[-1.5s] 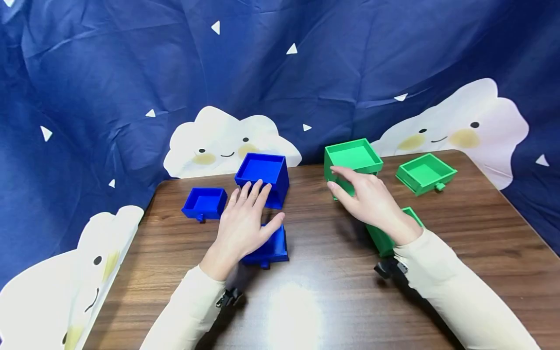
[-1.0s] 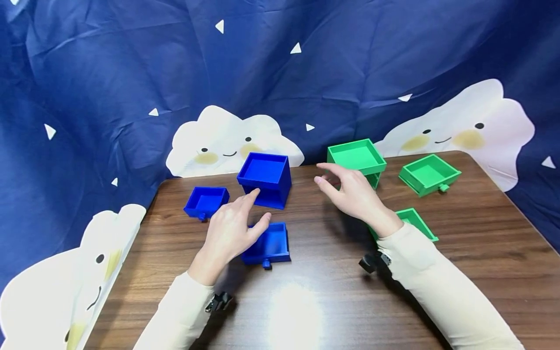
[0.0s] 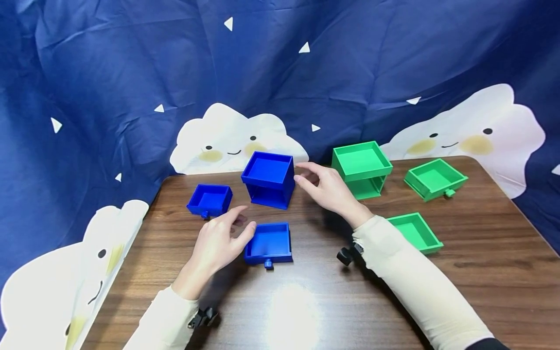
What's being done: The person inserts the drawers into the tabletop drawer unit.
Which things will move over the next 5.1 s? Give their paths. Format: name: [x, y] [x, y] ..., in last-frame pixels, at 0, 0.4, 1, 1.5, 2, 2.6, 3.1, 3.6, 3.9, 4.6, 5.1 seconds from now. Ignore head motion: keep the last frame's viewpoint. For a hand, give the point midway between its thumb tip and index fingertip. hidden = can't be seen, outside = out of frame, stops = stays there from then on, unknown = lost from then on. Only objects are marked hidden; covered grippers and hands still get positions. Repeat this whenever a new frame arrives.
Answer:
blue plastic drawer with knob: [269, 243] [269, 243] [269, 243] [269, 243] [269, 243] [269, 243] [268, 243] [268, 241] [267, 240] [265, 237] [263, 232]
left hand: [258, 216] [251, 224] [245, 241] [249, 256] [262, 267] [272, 269] [279, 268] [279, 262] [280, 262] [273, 255] [269, 250]
right hand: [302, 172] [298, 171] [292, 167] stops

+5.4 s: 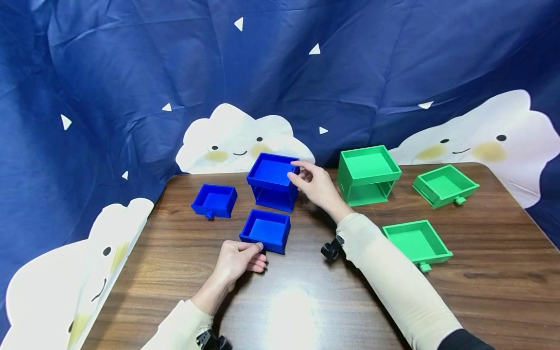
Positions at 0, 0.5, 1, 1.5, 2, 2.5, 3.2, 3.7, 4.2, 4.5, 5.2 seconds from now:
blue plastic drawer with knob: [265, 230] [263, 221] [264, 217] [266, 213] [267, 212] [268, 210] [268, 208] [270, 206] [271, 203] [272, 201] [273, 199]
left hand: [271, 248] [268, 237] [269, 233] [271, 230] [272, 229] [272, 227] [273, 224] [275, 221] [277, 216] [278, 213] [280, 209]

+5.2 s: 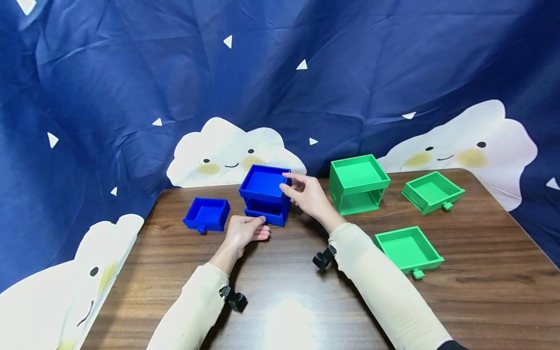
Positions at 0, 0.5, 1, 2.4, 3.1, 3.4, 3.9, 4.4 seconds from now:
left hand: [273, 220] [274, 216] [271, 218] [243, 226] [224, 229] [216, 229] [209, 227] [207, 227]

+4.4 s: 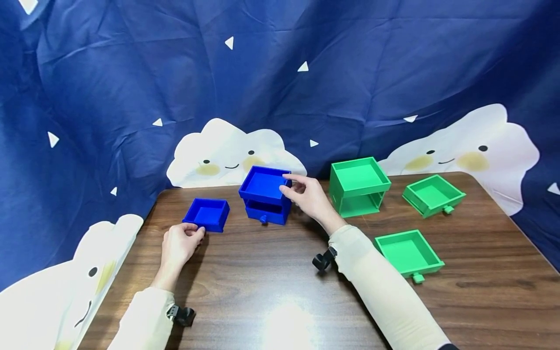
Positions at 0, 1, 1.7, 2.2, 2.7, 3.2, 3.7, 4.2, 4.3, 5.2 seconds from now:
blue plastic drawer with knob: [207, 215] [206, 214] [205, 216] [205, 216] [204, 217] [209, 217] [215, 220] [222, 220] [224, 220] [235, 218]
left hand: [207, 228] [211, 232] [212, 232] [209, 229] [209, 229] [215, 231] [221, 234] [227, 234] [229, 234] [241, 234]

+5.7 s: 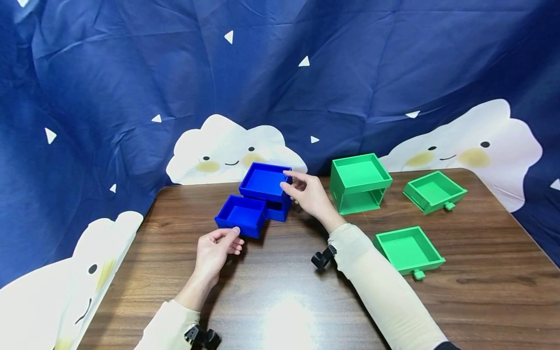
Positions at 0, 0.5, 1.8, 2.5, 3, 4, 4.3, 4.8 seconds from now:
blue plastic drawer with knob: [242, 215] [249, 215] [257, 211] [260, 208] [261, 205] [264, 201] stops
left hand: [247, 231] [254, 232] [264, 227] [267, 221] [267, 218] [270, 211] stops

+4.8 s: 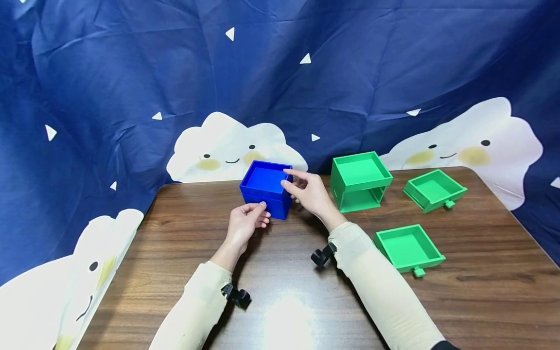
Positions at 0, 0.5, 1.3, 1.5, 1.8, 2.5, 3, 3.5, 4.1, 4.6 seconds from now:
left hand: [273, 205] [274, 206] [274, 206] [273, 207] [268, 211] [295, 222] [310, 220] [318, 215] [324, 208] [328, 203]
right hand: [289, 177] [289, 177] [289, 177] [289, 176] [293, 177] [310, 191] [325, 197] [336, 200] [349, 204] [359, 207]

